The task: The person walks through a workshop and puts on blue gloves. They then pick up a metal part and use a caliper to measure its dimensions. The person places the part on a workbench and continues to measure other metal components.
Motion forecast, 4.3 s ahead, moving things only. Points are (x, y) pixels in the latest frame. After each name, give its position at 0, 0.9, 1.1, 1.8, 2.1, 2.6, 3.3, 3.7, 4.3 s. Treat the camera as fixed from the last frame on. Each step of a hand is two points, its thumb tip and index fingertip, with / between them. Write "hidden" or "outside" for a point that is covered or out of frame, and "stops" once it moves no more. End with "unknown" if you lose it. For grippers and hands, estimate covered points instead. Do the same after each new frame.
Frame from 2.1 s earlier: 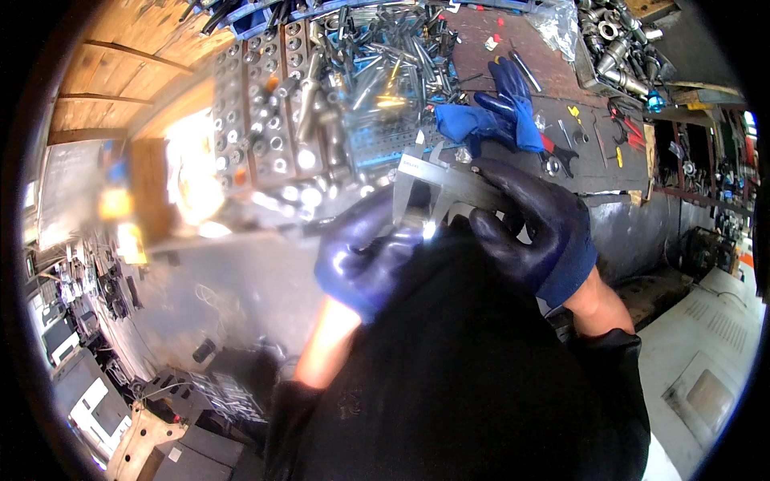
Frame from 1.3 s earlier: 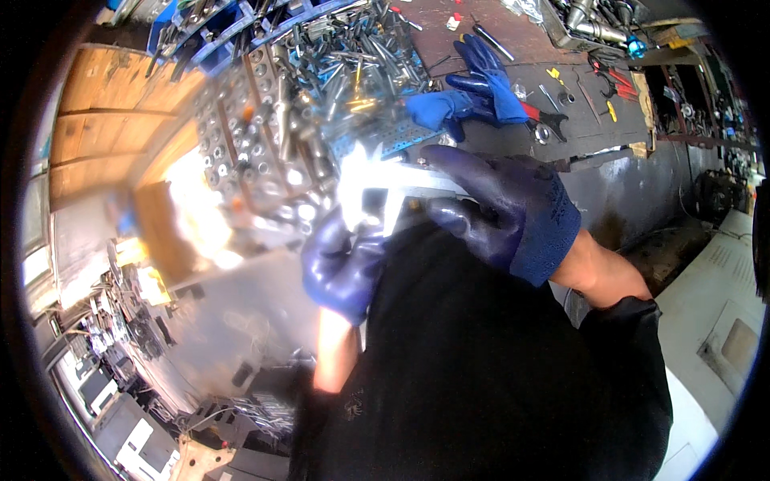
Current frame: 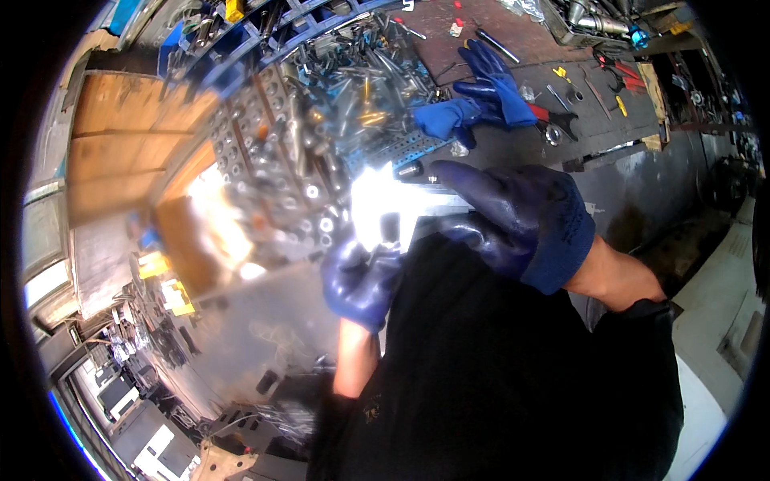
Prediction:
steel vernier caliper: (421, 200) (488, 130) (505, 131) (510, 117) (500, 121) (490, 122) stops
short cylindrical steel tool bit: (389, 239) (416, 229) (420, 225) (412, 210) (405, 212) (422, 207) (391, 223) (382, 236) hidden
left hand: (392, 250)/(382, 233) (407, 240)/(398, 218) (408, 236)/(398, 214) (416, 238)/(409, 216) (407, 242)/(411, 221) (420, 237)/(425, 223) (382, 249)/(380, 219) (382, 242)/(372, 226) (273, 220)/(267, 213)
right hand: (463, 227)/(444, 170) (506, 155)/(500, 143) (520, 156)/(513, 147) (513, 139)/(512, 118) (499, 138)/(505, 118) (482, 170)/(470, 136) (405, 220)/(396, 206) (402, 241)/(378, 221) (443, 210)/(431, 192)

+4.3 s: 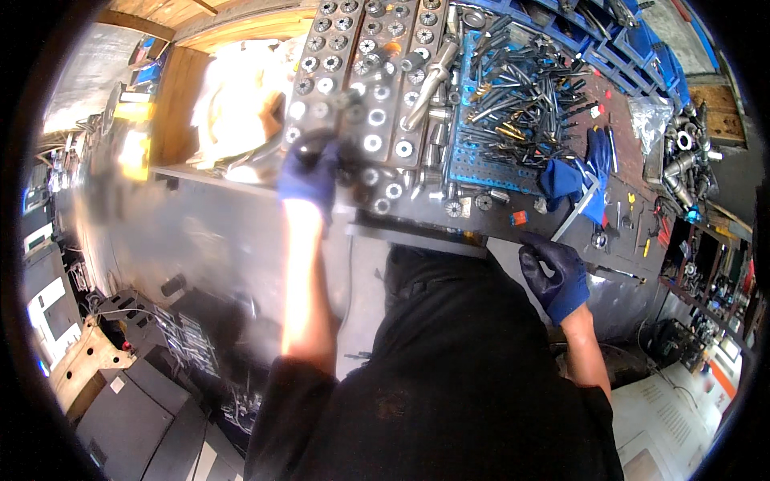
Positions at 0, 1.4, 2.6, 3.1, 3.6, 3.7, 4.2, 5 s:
left hand: (336, 147)/(333, 134) (371, 185)/(367, 172) (409, 98)/(404, 92) (417, 93)/(407, 84) (370, 17)/(362, 19) (376, 22)/(366, 24) outside/(352, 3) (391, 2)/(387, 1)
right hand: (526, 258)/(527, 237) (528, 255)/(528, 236) (532, 256)/(533, 239) stops

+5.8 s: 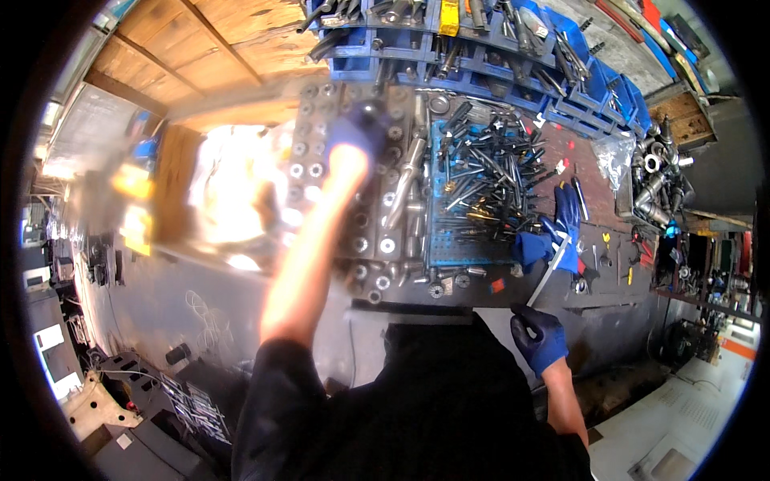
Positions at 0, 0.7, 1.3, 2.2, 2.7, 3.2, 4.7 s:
left hand: (388, 117)/(381, 115) (238, 227)/(234, 219) (280, 166)/(281, 159) (291, 172)/(299, 155) (309, 175)/(315, 166) (290, 144)/(294, 136) (290, 103)/(294, 99)
right hand: (518, 321)/(517, 308) (504, 337)/(502, 325) (463, 352)/(465, 341) (454, 350)/(458, 337) (455, 352)/(458, 340) stops

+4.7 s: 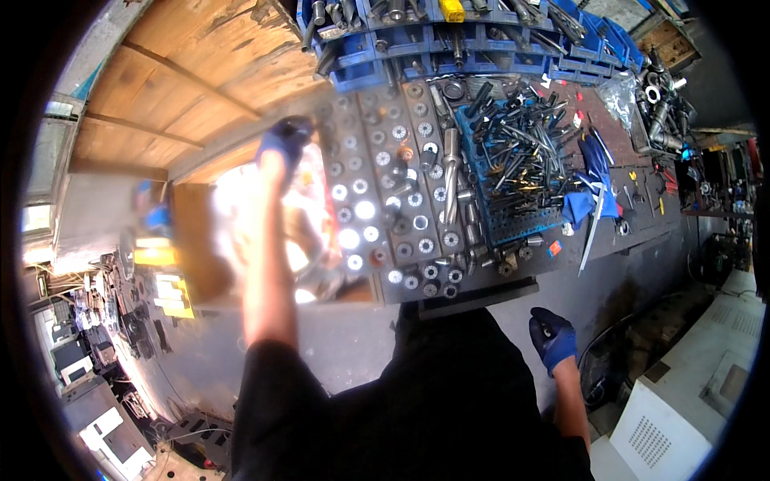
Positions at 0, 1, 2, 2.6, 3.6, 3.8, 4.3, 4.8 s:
round steel collet nut: (623, 227) (623, 227) (625, 228) (632, 267) (644, 224) (666, 223) (652, 225) (638, 227)
slotted steel collet: hidden hidden (537, 312) (635, 254) (638, 252) (633, 264) (640, 255) (639, 237)
left hand: (307, 125)/(309, 121) (327, 130)/(326, 126) (523, 304)/(525, 293) (637, 249)/(634, 244) (638, 249)/(636, 246) (636, 266)/(633, 262) (643, 259)/(642, 255) (641, 237)/(640, 238)
right hand: (535, 322)/(536, 312) (533, 324)/(533, 314) (609, 229)/(614, 229) (630, 259)/(621, 256) (638, 232)/(636, 213) (668, 203)/(669, 181) (642, 195)/(641, 182) (641, 232)/(638, 214)

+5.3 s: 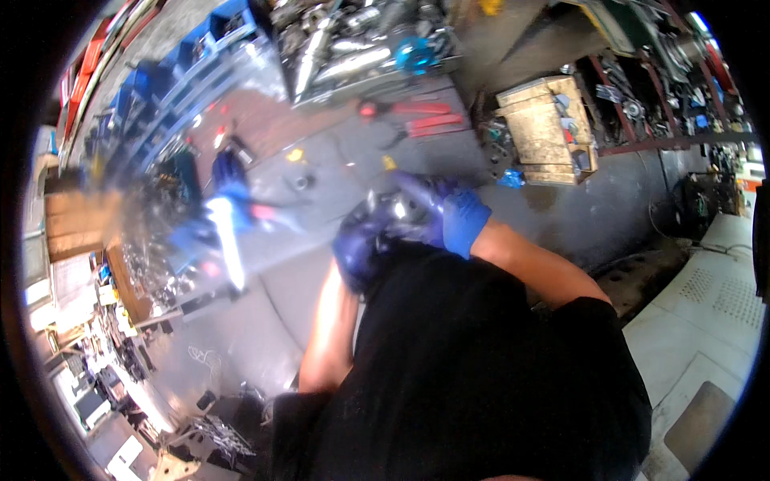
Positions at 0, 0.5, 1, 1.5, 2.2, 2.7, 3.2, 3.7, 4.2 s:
short cylindrical steel tool bit: hidden hidden (519, 148) hidden hidden (607, 92) (605, 90) (604, 89) (614, 84)
round steel collet nut: (401, 210) (588, 175) hidden hidden hidden (691, 32) hidden hidden hidden
left hand: (385, 211)/(391, 200) (508, 186)/(516, 184) (531, 150)/(536, 152) (580, 124)/(580, 125) (624, 107)/(622, 101) (619, 99)/(618, 94) (615, 94)/(618, 93) (612, 90)/(615, 92) (633, 116)/(613, 75)
right hand: (396, 228)/(388, 181) (589, 189)/(594, 135) unknown

